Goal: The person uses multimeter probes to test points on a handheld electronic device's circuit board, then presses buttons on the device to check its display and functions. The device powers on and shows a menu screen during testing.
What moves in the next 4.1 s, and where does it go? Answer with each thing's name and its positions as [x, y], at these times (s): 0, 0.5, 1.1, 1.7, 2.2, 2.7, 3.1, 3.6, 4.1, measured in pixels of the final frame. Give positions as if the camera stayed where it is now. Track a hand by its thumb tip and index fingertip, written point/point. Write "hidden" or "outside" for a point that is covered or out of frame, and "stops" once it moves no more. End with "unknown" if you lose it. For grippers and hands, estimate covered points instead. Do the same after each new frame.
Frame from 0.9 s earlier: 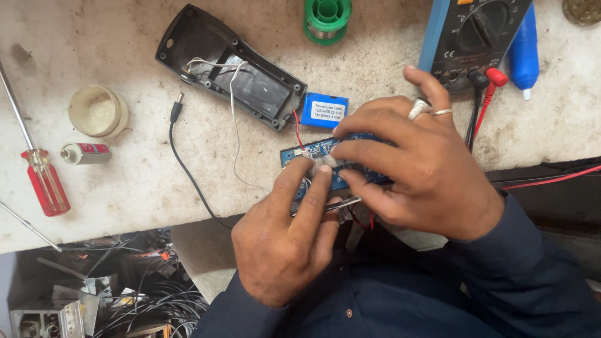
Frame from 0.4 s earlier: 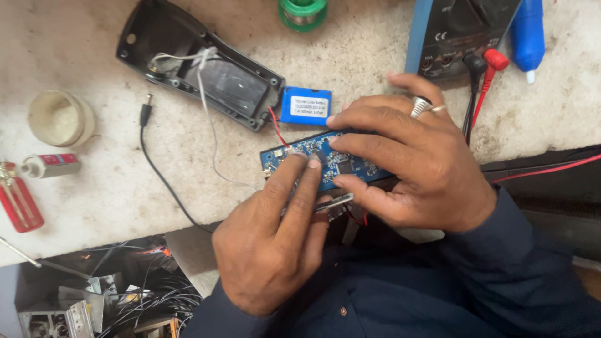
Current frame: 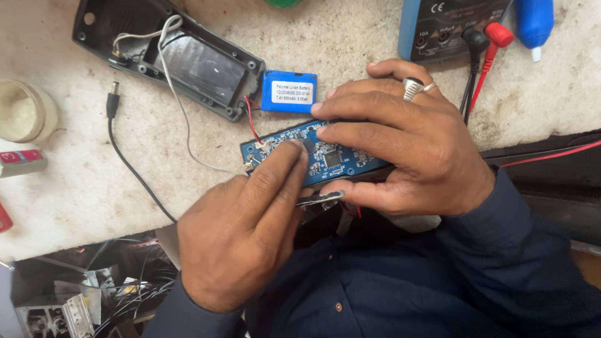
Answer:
small display module with ribbon cable: [314, 200] [306, 206] [305, 208] [305, 209] [302, 208] [297, 207] [295, 208] [293, 207] [286, 209]
left hand: [296, 198]/[302, 154] [293, 197]/[301, 157] [293, 196]/[300, 161] [287, 202]/[297, 162] [280, 202]/[293, 162] [279, 205]/[288, 164] [273, 207]/[286, 164] [274, 205]/[286, 164] [275, 209]/[282, 160]
right hand: [328, 189]/[325, 138] [321, 191]/[327, 136] [321, 190]/[323, 138] [317, 191]/[315, 136] [315, 195]/[315, 152] [312, 195]/[308, 147] [309, 196]/[312, 152] [310, 195]/[308, 142] [308, 199]/[330, 128]

